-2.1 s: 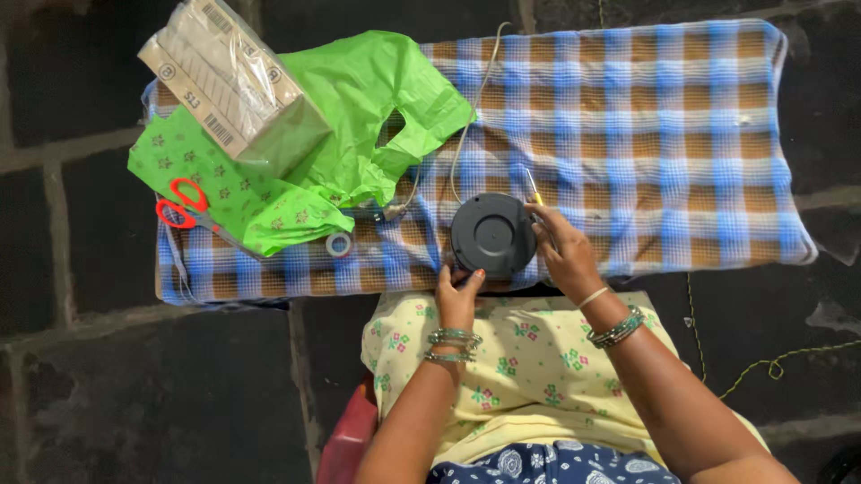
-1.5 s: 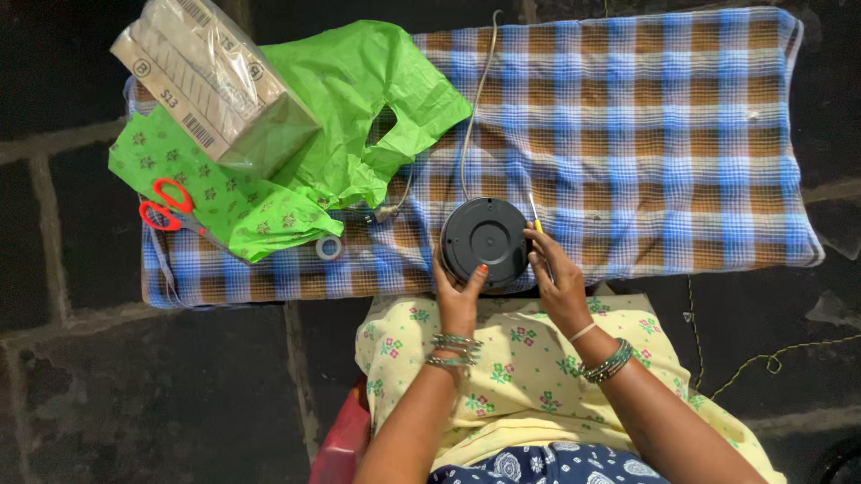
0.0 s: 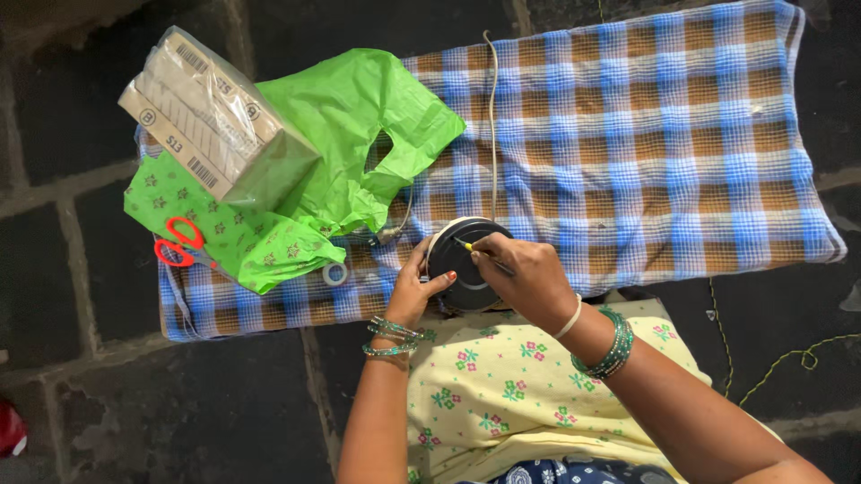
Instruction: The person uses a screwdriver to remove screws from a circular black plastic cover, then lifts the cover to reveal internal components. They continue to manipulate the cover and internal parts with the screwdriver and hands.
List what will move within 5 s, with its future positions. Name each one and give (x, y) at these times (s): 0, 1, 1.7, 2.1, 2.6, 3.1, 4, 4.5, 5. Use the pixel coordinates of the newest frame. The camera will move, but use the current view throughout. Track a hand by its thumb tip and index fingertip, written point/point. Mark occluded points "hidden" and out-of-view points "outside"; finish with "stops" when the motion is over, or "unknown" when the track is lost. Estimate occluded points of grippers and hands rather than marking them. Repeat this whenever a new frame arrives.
round black and cream plastic device with cord: (465, 263) (468, 264) (489, 266) (508, 261) (509, 262) (510, 260) (516, 258) stops
small yellow screwdriver: (475, 250) (481, 250) (520, 265) (547, 265) (544, 260) (548, 270) (553, 270) (561, 261) (558, 272)
left hand: (455, 277)/(436, 237) (459, 276)/(436, 235) (482, 283)/(452, 235) (500, 290)/(478, 239) (503, 288)/(478, 239) (503, 291)/(482, 241) (510, 291)/(489, 239) stops
right hand: (476, 257)/(477, 247) (480, 258)/(473, 246) (540, 276)/(518, 278) (545, 270)/(542, 274) (565, 281)/(563, 271) (553, 268)/(545, 287) (560, 273)/(546, 281) (578, 276)/(580, 273) (562, 273)/(548, 280)

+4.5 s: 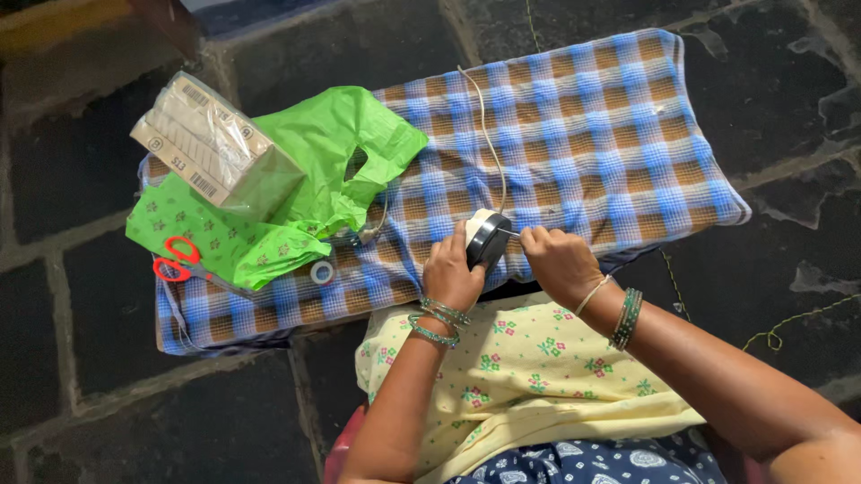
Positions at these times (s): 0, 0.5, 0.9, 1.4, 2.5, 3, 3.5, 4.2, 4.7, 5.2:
round black and cream plastic device with cord: (487, 239) (485, 240) (481, 241) (481, 243) (478, 244) (478, 244) (480, 245) (471, 208) (458, 189) (440, 194)
small yellow screwdriver: (518, 235) (518, 246) (506, 233) (513, 247) (514, 240) (513, 243) (514, 241) (549, 240) (564, 247) (562, 248)
left hand: (482, 265)/(461, 220) (478, 266)/(459, 218) (475, 261)/(452, 218) (474, 264)/(453, 220) (472, 263)/(449, 219) (470, 265)/(450, 221) (472, 265)/(452, 220) (464, 235)/(448, 190) (474, 212)/(491, 183) (442, 211)/(413, 173)
right hand: (534, 247)/(535, 245) (521, 246)/(510, 255) (521, 245)/(515, 233) (517, 244)/(507, 253) (519, 247)/(511, 239) (514, 248)/(516, 249) (517, 241)/(517, 242) (547, 245)/(547, 239) (561, 253)/(561, 248) (557, 251)/(557, 248)

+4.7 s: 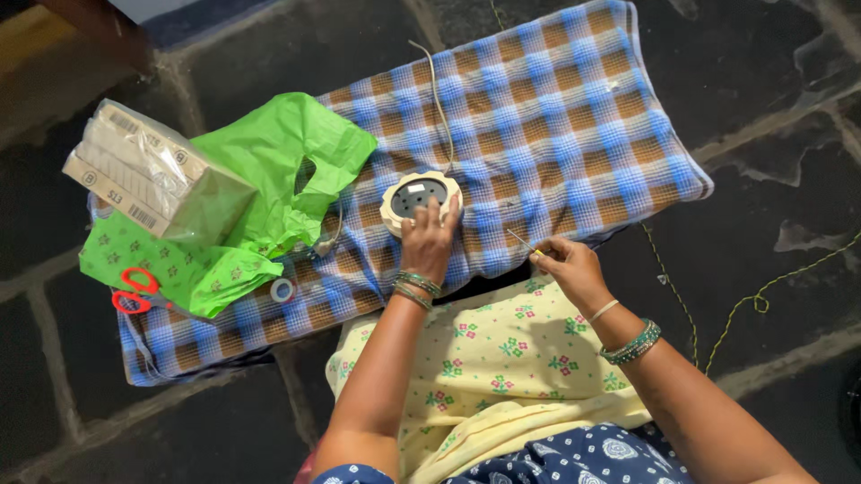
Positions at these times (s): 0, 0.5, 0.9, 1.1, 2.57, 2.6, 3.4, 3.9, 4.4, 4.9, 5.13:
round black and cream plastic device with cord: (420, 203) (401, 211) (402, 234) (411, 238) (399, 213) (400, 215) (433, 249) (438, 250) (446, 250) stops
small yellow screwdriver: (535, 251) (534, 252) (527, 256) (525, 257) (525, 258) (524, 257) (487, 235) (480, 236) (491, 233) (494, 236) (493, 240)
left hand: (439, 225)/(452, 194) (404, 228)/(369, 193) (391, 240)/(363, 218) (392, 248)/(373, 226) (401, 246)/(380, 207) (402, 246)/(373, 208) (417, 268)/(402, 240) (390, 245)/(403, 241) (403, 244)/(409, 232) stops
right hand: (532, 258)/(533, 252) (529, 256)/(529, 252) (523, 260)/(524, 254) (520, 261)/(519, 256) (525, 269)/(521, 253) (525, 269)/(521, 253) (465, 240)/(472, 225) (469, 238)/(471, 228) (478, 239)/(478, 226) stops

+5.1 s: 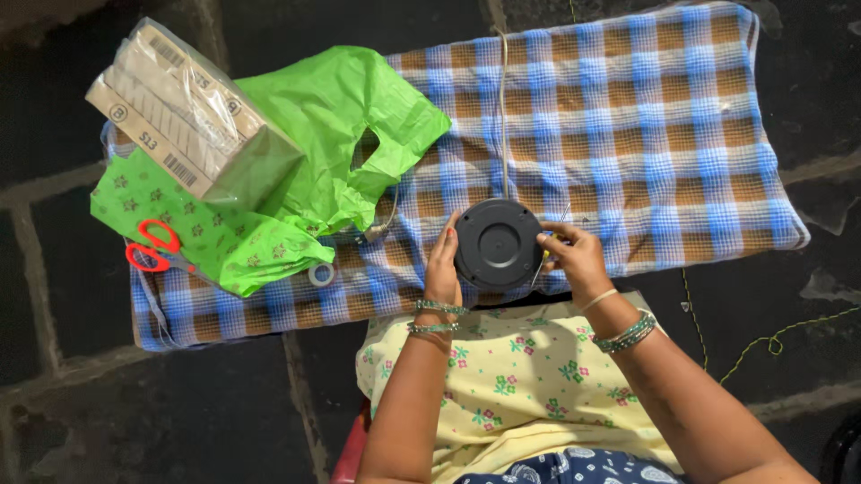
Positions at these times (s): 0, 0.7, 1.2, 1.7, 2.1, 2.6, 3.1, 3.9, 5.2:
round black and cream plastic device with cord: (498, 243) (491, 242) (494, 235) (478, 239) (480, 255) (486, 255) (499, 256) (515, 261) (563, 237)
small yellow screwdriver: (550, 245) (543, 257) (534, 260) (565, 246) (535, 259) (479, 262) (504, 267) (527, 279) (588, 267)
left hand: (450, 229)/(457, 213) (461, 245)/(439, 225) (481, 258)/(447, 227) (459, 253)/(438, 223) (463, 261)/(443, 221) (472, 266)/(449, 221) (493, 271)/(463, 219) (508, 275)/(484, 222) (548, 257)/(540, 200)
right hand: (541, 238)/(539, 228) (536, 241)/(535, 236) (529, 242)/(532, 240) (563, 251)/(575, 209) (546, 271)/(532, 247) (505, 278)/(502, 272) (515, 268)/(520, 270) (531, 282)/(524, 294) (590, 277)/(588, 286)

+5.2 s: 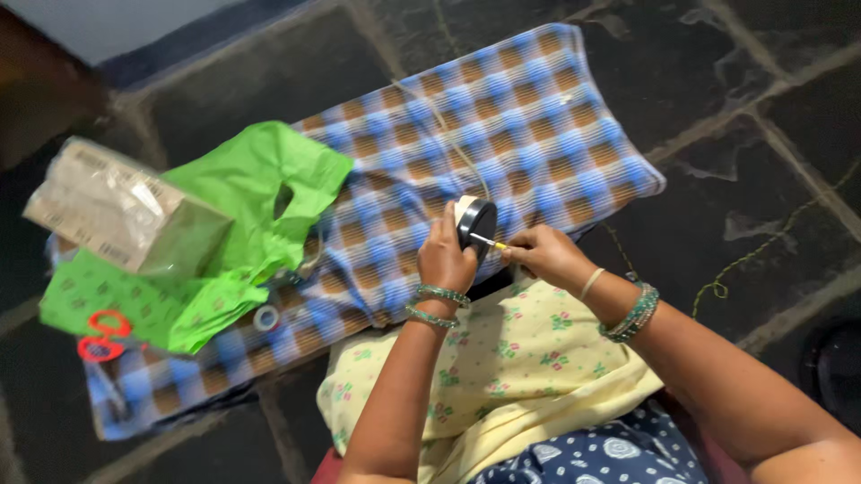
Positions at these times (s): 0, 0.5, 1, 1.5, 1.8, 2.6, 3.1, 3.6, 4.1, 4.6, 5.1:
round black and cream plastic device with cord: (475, 227) (490, 221) (494, 219) (491, 220) (491, 218) (496, 219) (492, 220) (472, 224) (439, 250) stops
small yellow screwdriver: (499, 246) (515, 235) (518, 244) (518, 235) (516, 244) (521, 239) (512, 233) (477, 235) (479, 236) (438, 259) (428, 256)
left hand: (468, 247)/(447, 200) (483, 238)/(465, 193) (480, 240)/(471, 192) (481, 239)/(468, 190) (478, 240)/(469, 191) (484, 239)/(473, 191) (482, 238)/(463, 192) (472, 245)/(440, 203) (425, 264)/(399, 234) (430, 262)/(403, 232) (434, 261)/(403, 231)
right hand: (502, 253)/(505, 263) (524, 245)/(535, 250) (529, 247)/(517, 261) (528, 247)/(532, 247) (523, 245)/(510, 258) (526, 237)/(518, 248) (528, 242)/(527, 243) (490, 247)/(491, 244) (491, 244)/(479, 230) (458, 264)/(456, 263) (444, 264)/(446, 262)

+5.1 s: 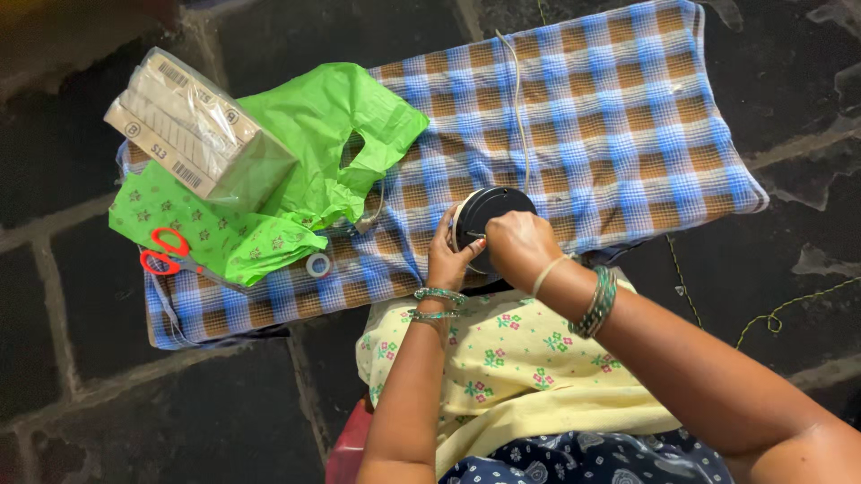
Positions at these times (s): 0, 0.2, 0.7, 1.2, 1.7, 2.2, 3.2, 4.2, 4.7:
small yellow screwdriver: (484, 235) (487, 236) (485, 236) (481, 236) (499, 240) (494, 239) (488, 237) (530, 209) (499, 216)
right hand: (500, 246)/(502, 246) (498, 240)/(504, 237) (498, 249)/(505, 247) (498, 256)/(502, 253) (502, 240)/(517, 238) (504, 251)/(516, 251) (502, 253)/(508, 252) (515, 210)/(507, 209) (483, 220)/(482, 213)

